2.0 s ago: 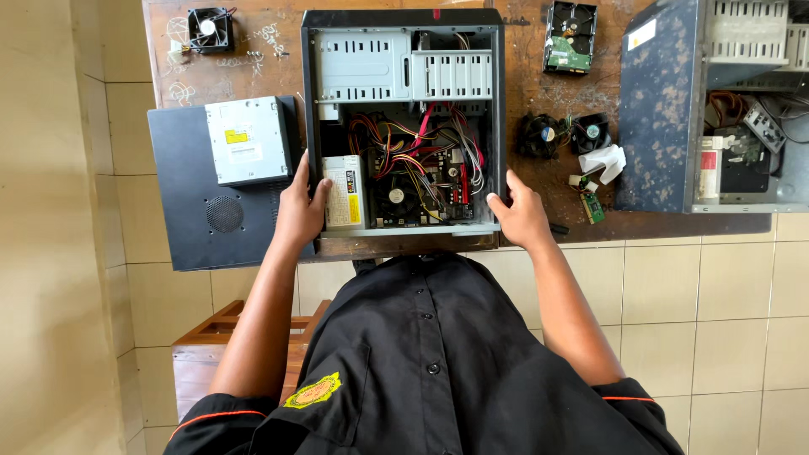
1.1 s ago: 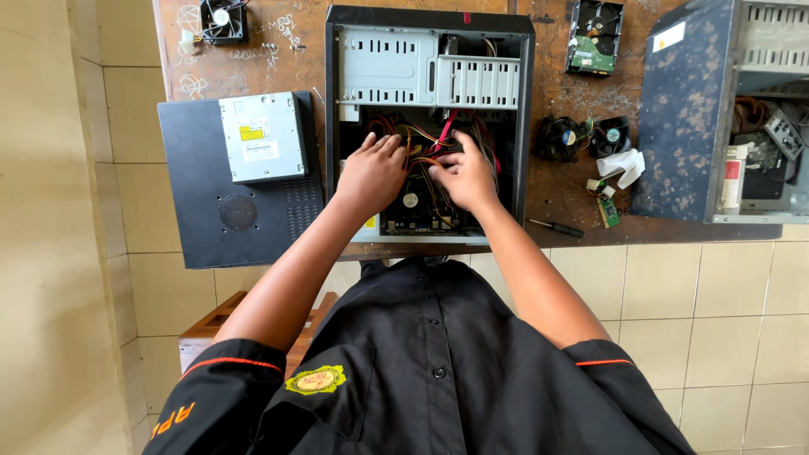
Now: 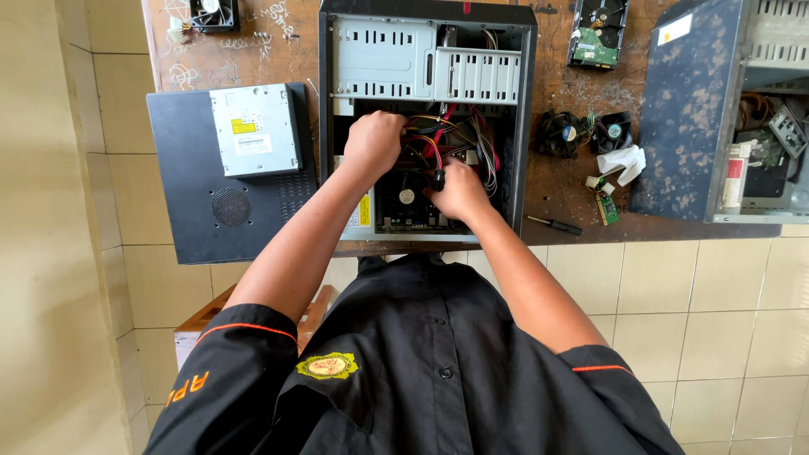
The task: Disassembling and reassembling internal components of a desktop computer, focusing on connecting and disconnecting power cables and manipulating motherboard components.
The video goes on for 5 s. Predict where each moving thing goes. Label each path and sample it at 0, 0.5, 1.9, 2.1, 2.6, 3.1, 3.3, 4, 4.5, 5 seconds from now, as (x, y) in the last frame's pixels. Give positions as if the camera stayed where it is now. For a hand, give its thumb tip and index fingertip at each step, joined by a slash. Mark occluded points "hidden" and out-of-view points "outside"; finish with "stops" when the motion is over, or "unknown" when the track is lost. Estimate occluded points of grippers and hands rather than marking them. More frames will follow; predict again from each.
bundle of multicolored power cables with black connectors: (423, 131) (423, 131) (436, 162) (437, 162) (427, 174) (422, 186) (422, 184) (431, 181) (435, 181) (423, 167)
left hand: (389, 131)/(394, 138) (400, 129)/(400, 131) (418, 183)/(424, 157) (416, 179)/(426, 157) (422, 188)/(427, 169) (425, 210)/(429, 186) (428, 208)/(429, 183) (441, 210)/(439, 182) (418, 186)/(420, 170) (394, 170)/(397, 153)
right hand: (425, 192)/(425, 177) (457, 175)/(449, 174) (468, 185)/(468, 161) (464, 184)/(463, 164) (427, 202)/(436, 194) (426, 205)/(443, 202) (424, 205)/(438, 202) (443, 200)/(448, 198) (464, 185)/(465, 172) (445, 182)/(450, 162)

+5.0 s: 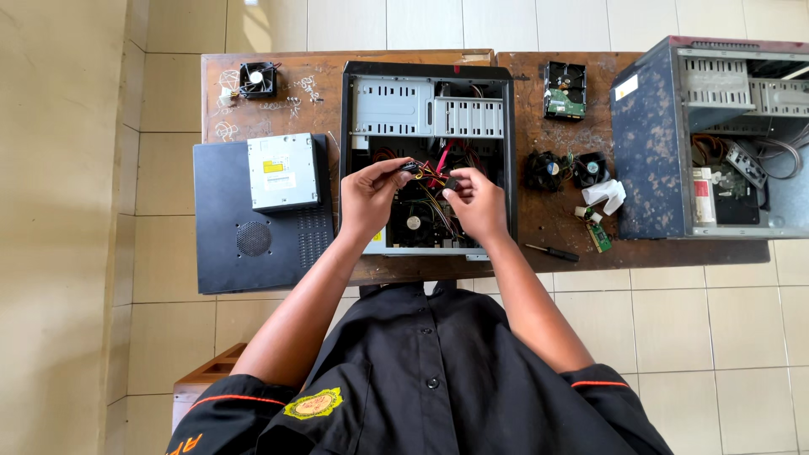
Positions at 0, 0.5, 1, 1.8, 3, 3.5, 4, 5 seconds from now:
bundle of multicolored power cables with black connectors: (429, 176) (440, 180) (436, 183) (436, 183) (401, 162) (402, 166) (411, 166) (404, 176)
left hand: (405, 171)/(407, 158) (424, 177)/(425, 162) (440, 194)/(436, 177) (450, 201)/(443, 172) (375, 158)/(371, 139) (374, 171)/(375, 154) (392, 170)/(391, 158) (378, 193)/(380, 195)
right hand: (448, 194)/(451, 177) (446, 194)/(446, 188) (446, 188)/(447, 174) (453, 184)/(452, 177) (437, 203)/(425, 183) (448, 198)/(439, 174) (476, 185)/(467, 167) (447, 228)/(441, 224)

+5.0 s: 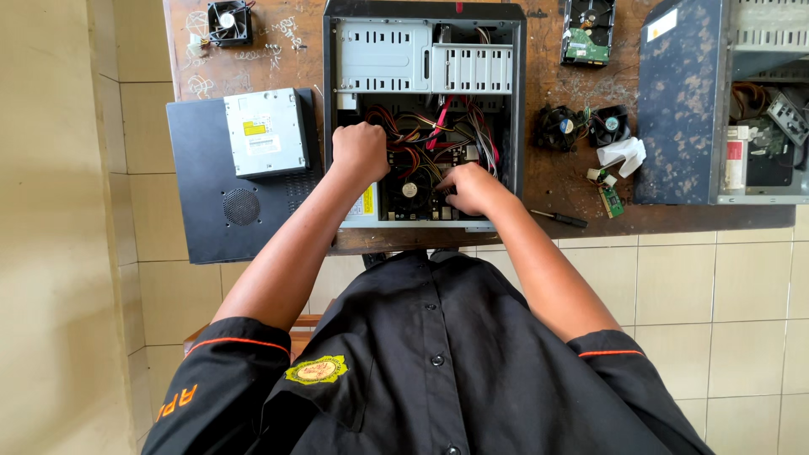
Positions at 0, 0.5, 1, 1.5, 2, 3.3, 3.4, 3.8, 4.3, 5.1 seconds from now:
left hand: (369, 159)/(371, 160) (415, 176)/(417, 174) (416, 176)/(414, 176) (450, 182)/(453, 174) (462, 172)/(469, 170) (481, 189)/(482, 186) (481, 188)/(483, 185) (480, 189)/(481, 181) (459, 179)/(462, 178) (476, 187)/(478, 182)
right hand: (445, 197)/(439, 191) (459, 187)/(452, 182) (456, 189)/(454, 186) (465, 180)/(455, 182) (520, 157)/(510, 149) (512, 168)/(505, 166) (513, 168)/(506, 166) (515, 169)/(507, 167) (516, 182)/(510, 177) (545, 201)/(542, 196)

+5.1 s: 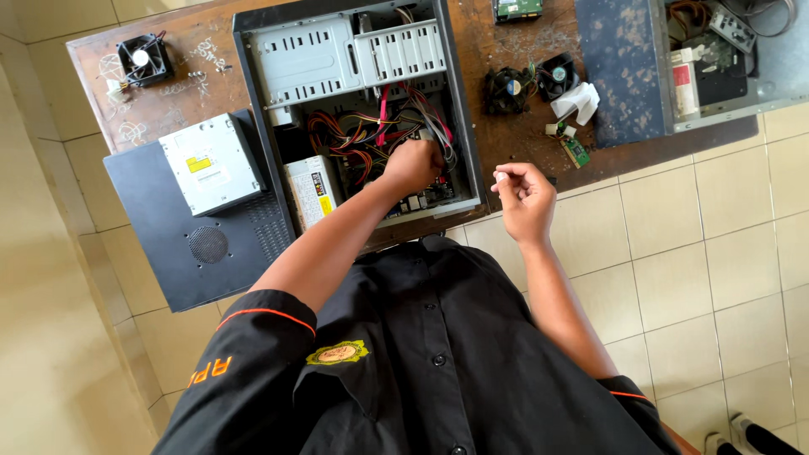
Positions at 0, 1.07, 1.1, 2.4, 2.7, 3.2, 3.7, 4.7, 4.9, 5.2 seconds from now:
bundle of multicolored power cables with black connectors: (356, 133) (356, 133) (356, 133) (356, 133) (356, 133) (365, 134) (368, 145) (367, 144) (362, 148) (356, 147)
left hand: (438, 172)/(439, 166) (289, 185)/(268, 155) (278, 188)/(251, 156) (293, 208)/(277, 165) (303, 191)/(298, 166) (362, 177)/(366, 178) (348, 158)/(374, 153) (352, 151)/(356, 141) (349, 158)/(351, 144) (325, 154)/(327, 141)
right hand: (504, 174)/(500, 170) (466, 170)/(470, 146) (463, 169)/(468, 143) (310, 206)/(303, 151) (366, 175)/(355, 153) (400, 176)/(390, 162) (377, 180)/(374, 161) (367, 146)/(365, 135) (361, 152)/(359, 140) (356, 189)/(364, 163)

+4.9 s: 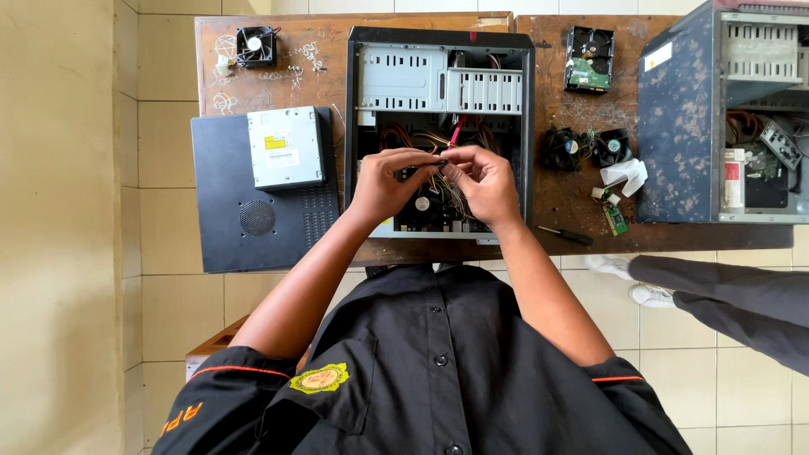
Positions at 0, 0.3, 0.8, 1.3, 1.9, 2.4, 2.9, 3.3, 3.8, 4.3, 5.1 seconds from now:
left hand: (435, 165)/(441, 154) (417, 156)/(422, 145) (411, 151)/(411, 140) (424, 167)/(429, 156) (426, 164)/(430, 155) (427, 152)/(432, 148) (444, 161)/(450, 167) (447, 161)/(452, 165) (434, 152)/(439, 152) (457, 178)/(453, 139) (431, 156)/(436, 137)
right hand: (442, 164)/(443, 154) (421, 197)/(433, 177) (450, 157)/(450, 147) (441, 164)/(439, 158) (443, 161)/(441, 157) (429, 178)/(434, 166) (422, 189)/(443, 180) (425, 189)/(445, 177) (447, 177)/(454, 153) (444, 169)/(454, 148) (456, 159)/(461, 144)

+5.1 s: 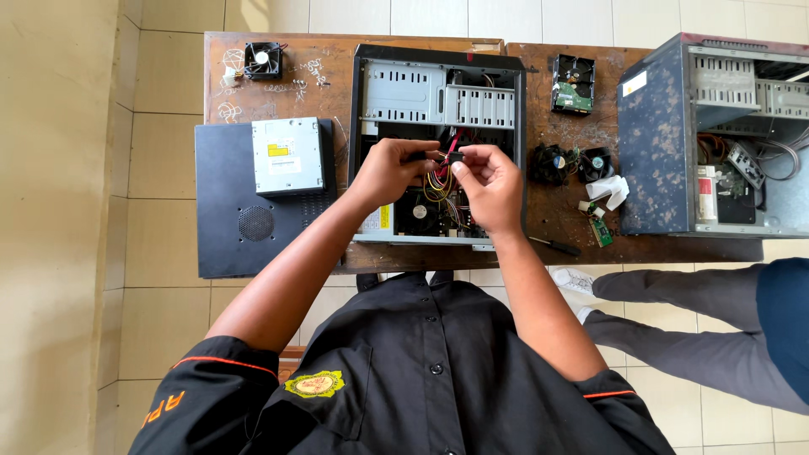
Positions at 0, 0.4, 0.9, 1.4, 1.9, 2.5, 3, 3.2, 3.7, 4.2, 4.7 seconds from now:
bundle of multicolored power cables with black connectors: (441, 168) (441, 163) (450, 160) (456, 157) (454, 161) (454, 168) (444, 172) (441, 172) (439, 168) (439, 163) (432, 159)
left hand: (432, 161)/(437, 143) (415, 147)/(416, 139) (417, 176)/(417, 169) (424, 166)/(412, 133) (431, 145)/(439, 156) (428, 154)/(433, 152) (431, 169)/(429, 169) (431, 173)/(430, 170) (429, 161)/(435, 166) (418, 152)/(423, 154) (428, 155)/(429, 153)
right hand: (456, 164)/(461, 150) (472, 158)/(479, 146) (498, 146)/(508, 136) (497, 148)/(506, 136) (484, 157)/(494, 145) (494, 163)/(500, 151) (469, 166)/(461, 161) (442, 167)/(447, 159) (448, 162)/(446, 157) (459, 165)/(458, 145) (440, 155)/(451, 136)

